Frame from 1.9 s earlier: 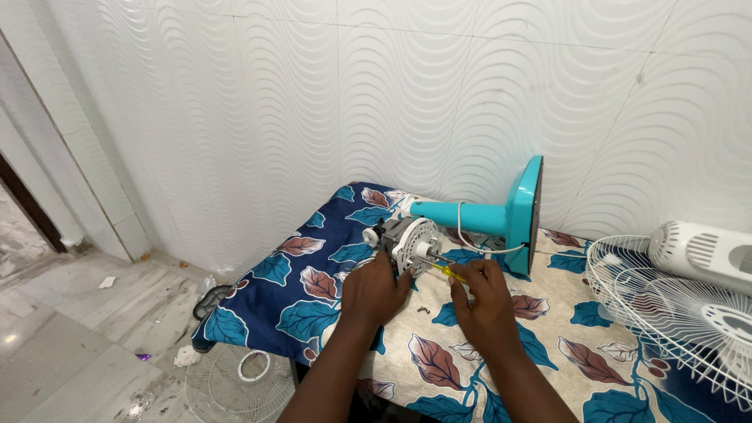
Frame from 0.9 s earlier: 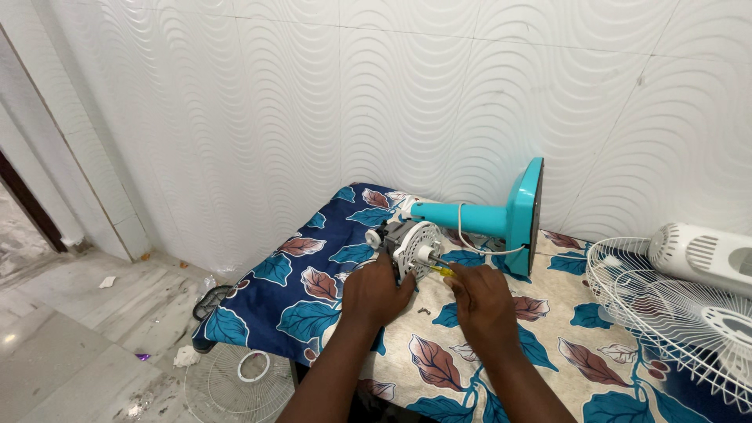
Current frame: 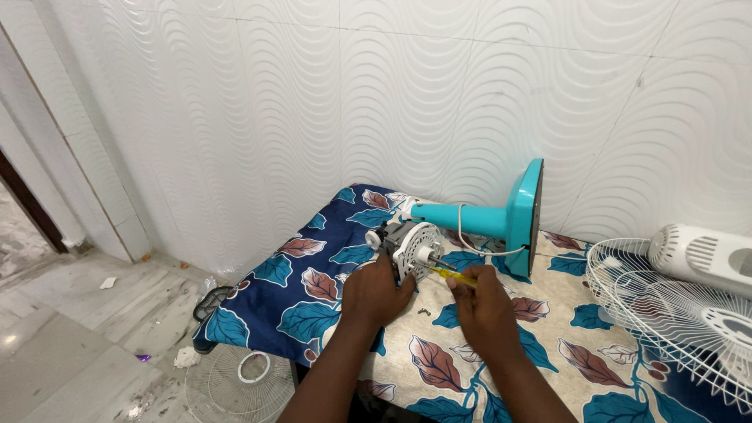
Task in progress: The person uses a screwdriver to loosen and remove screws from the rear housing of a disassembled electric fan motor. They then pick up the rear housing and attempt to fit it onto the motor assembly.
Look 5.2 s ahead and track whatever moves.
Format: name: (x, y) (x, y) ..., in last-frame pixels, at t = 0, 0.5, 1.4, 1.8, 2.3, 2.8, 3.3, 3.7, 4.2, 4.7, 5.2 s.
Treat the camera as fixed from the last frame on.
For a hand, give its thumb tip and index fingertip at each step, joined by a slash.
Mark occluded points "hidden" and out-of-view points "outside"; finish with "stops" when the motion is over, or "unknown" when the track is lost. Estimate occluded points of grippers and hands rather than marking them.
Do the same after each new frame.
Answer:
right hand: (452, 280)/(466, 274) (455, 282)/(469, 271) (460, 273)/(470, 275) (458, 277)/(468, 274) (448, 282)/(463, 276) (452, 283)/(464, 273) (454, 277)/(466, 293) (453, 285)/(461, 275) (452, 287)/(453, 272) (454, 287)/(455, 270) (450, 281)/(460, 291)

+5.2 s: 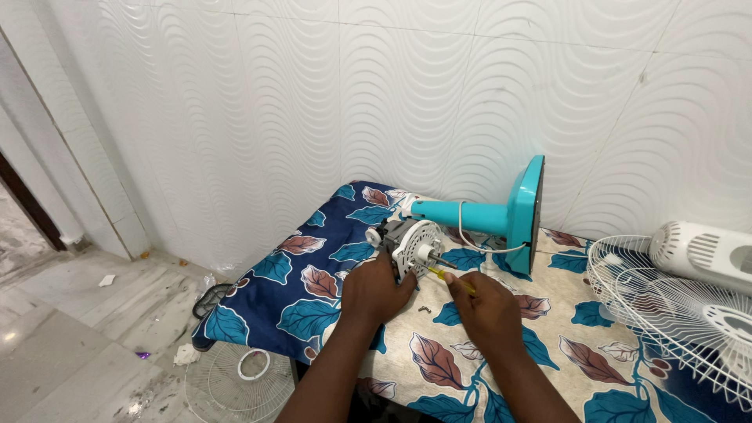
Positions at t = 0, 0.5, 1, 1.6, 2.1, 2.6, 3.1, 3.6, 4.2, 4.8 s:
left hand: (413, 275)/(391, 268) (414, 276)/(390, 271) (413, 274)/(391, 268) (401, 269)/(389, 271) stops
right hand: (448, 280)/(458, 290) (452, 283)/(454, 271) (450, 277)/(460, 289) (451, 281)/(459, 270) (456, 280)/(458, 269) (448, 279)/(461, 280) (448, 281)/(458, 275) (445, 283)/(458, 277) (446, 283)/(460, 283) (448, 285)/(452, 271)

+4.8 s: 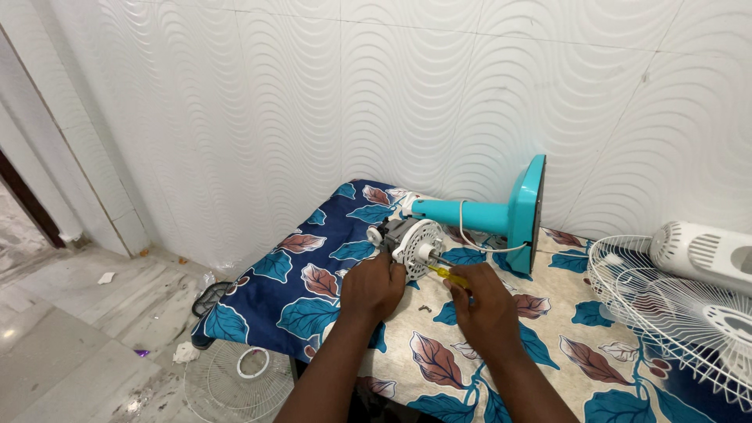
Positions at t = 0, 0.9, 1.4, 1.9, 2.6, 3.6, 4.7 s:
yellow-handled screwdriver: (449, 275) (449, 280) (451, 276) (450, 276) (451, 277) (449, 278) (491, 297)
left hand: (397, 263)/(391, 270) (397, 262)/(391, 271) (394, 256)/(390, 267) (395, 257)/(391, 267) (395, 258)/(393, 266) (396, 258)/(393, 268) (411, 256)/(392, 261)
right hand: (449, 282)/(453, 269) (445, 280)/(456, 286) (447, 281)/(455, 274) (445, 281)/(454, 277) (443, 281)/(454, 278) (441, 279)/(453, 281) (429, 309)/(431, 304)

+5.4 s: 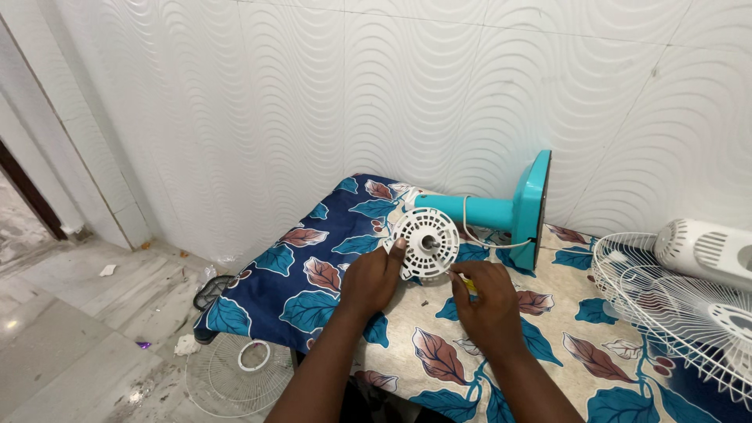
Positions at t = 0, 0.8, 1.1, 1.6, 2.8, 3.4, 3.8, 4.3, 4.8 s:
yellow-handled screwdriver: (466, 282) (457, 279) (458, 279) (462, 281) (465, 281) (455, 271) (453, 266) (451, 266) (452, 272)
fan motor with white perforated housing: (424, 241) (436, 253) (438, 253) (437, 253) (407, 231) (411, 237) stops
left hand: (401, 242)/(394, 271) (415, 252)/(397, 282) (415, 253)/(396, 283) (415, 251)/(396, 283) (391, 234)/(382, 254) (400, 239)/(387, 259) (402, 240)/(387, 259) (403, 241)/(390, 260) (401, 240)/(391, 265)
right hand: (453, 278)/(455, 269) (446, 277)/(450, 269) (444, 279)/(453, 271) (446, 279)/(454, 273) (468, 292)/(474, 280) (458, 279)/(456, 263) (458, 276)/(455, 262) (459, 281)/(448, 264) (456, 274)/(463, 283)

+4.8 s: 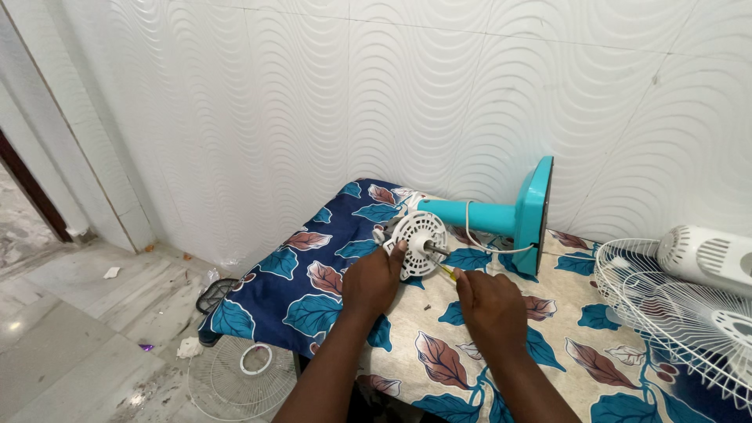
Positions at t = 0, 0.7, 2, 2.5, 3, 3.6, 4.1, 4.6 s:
right hand: (457, 277)/(464, 287) (457, 282)/(462, 268) (460, 278)/(466, 265) (463, 273)/(471, 272) (459, 275)/(465, 266) (460, 274)/(469, 275) stops

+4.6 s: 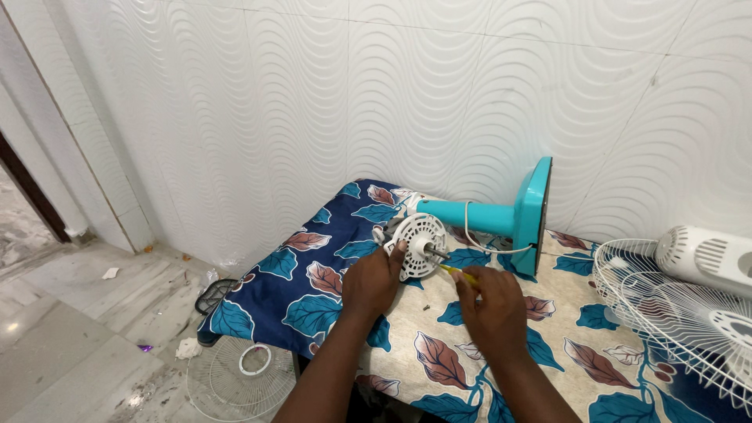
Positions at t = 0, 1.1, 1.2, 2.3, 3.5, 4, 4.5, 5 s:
right hand: (455, 278)/(465, 272) (455, 278)/(469, 264) (455, 277)/(468, 278) (470, 276)/(472, 270) (465, 277)/(482, 298) (459, 277)/(471, 274) (466, 276)/(478, 269) (460, 283)/(468, 269)

